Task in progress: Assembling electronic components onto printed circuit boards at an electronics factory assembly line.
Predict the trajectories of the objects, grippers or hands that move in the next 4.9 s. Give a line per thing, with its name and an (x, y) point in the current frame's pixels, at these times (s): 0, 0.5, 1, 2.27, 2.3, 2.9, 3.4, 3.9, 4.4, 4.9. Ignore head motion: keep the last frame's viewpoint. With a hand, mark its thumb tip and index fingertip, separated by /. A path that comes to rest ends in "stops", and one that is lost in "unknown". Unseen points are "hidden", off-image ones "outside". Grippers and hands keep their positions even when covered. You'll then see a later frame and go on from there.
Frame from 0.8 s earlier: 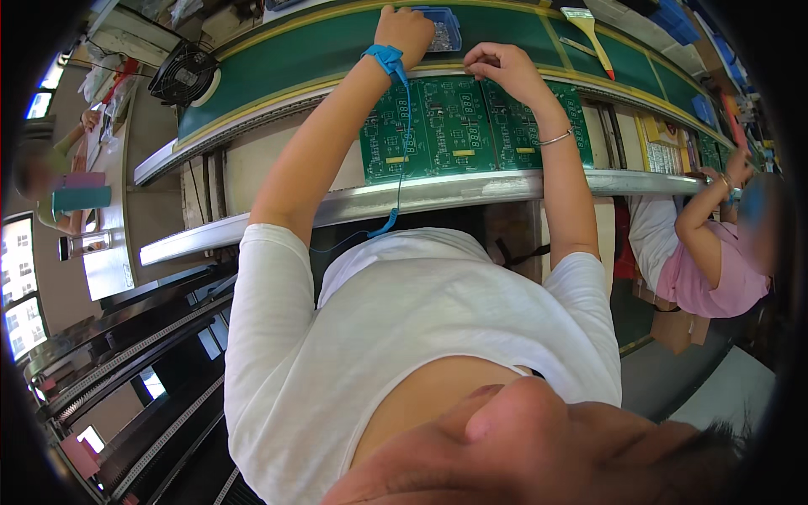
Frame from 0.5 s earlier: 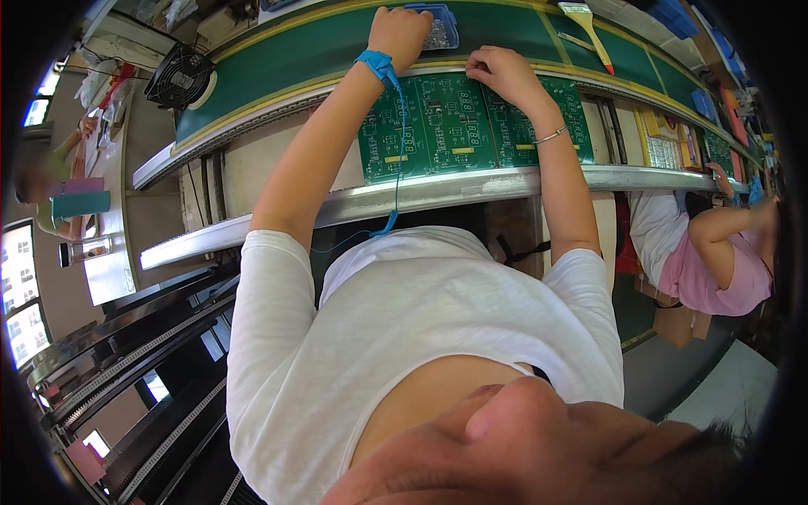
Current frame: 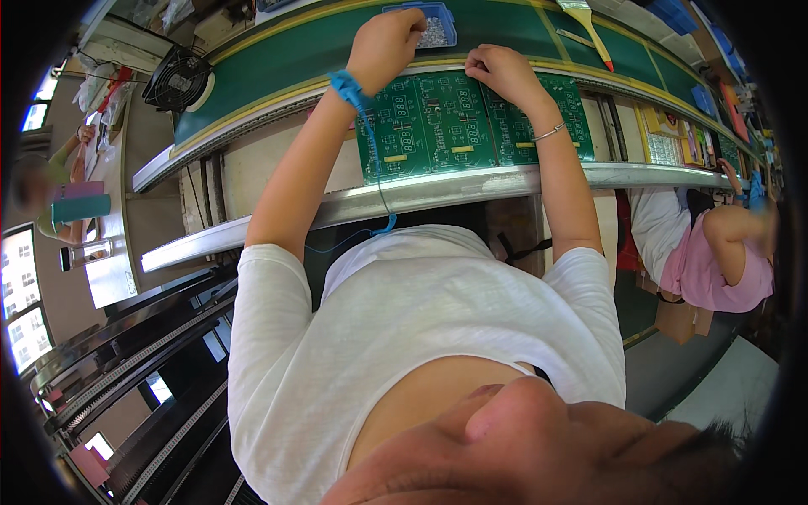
small clear LED component: (423, 30) (399, 68) (400, 70) hidden hidden hidden hidden hidden hidden hidden
small clear LED component: hidden hidden hidden (417, 21) (418, 21) (454, 68) (442, 80) (439, 83) hidden hidden
small clear LED component: hidden hidden hidden hidden hidden hidden hidden (389, 48) (387, 77) (389, 88)
left hand: (416, 36)/(418, 30) (394, 71)/(398, 69) (399, 75)/(400, 71) (409, 80)/(404, 77) (408, 80)/(404, 77) (428, 34)/(428, 32) (428, 27)/(429, 25) (385, 51)/(387, 44) (382, 79)/(385, 78) (383, 90)/(384, 85)
right hand: (471, 71)/(475, 70) (473, 73)/(475, 71) (465, 69)/(469, 66) (421, 24)/(424, 19) (422, 23)/(426, 19) (462, 71)/(457, 65) (449, 80)/(447, 74) (447, 84)/(445, 79) (432, 31)/(433, 25) (418, 26)/(420, 25)

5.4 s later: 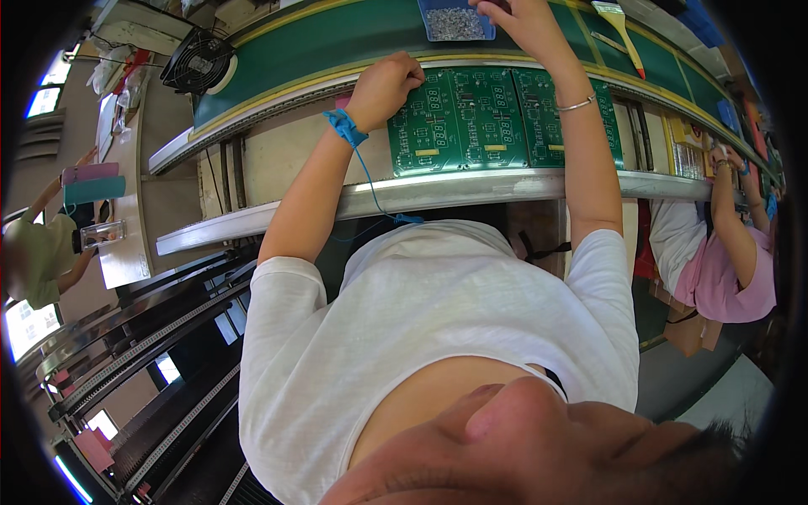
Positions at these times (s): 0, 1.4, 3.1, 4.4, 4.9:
small clear LED component: (473, 5) (496, 56) (475, 72) stops
left hand: (414, 83)/(415, 79) (469, 20)/(467, 16) (408, 67)/(411, 65) (407, 82)/(402, 81) (407, 82)/(402, 81)
right hand: (480, 7)/(479, 4) (505, 55)/(502, 49) (487, 76)/(483, 70) stops

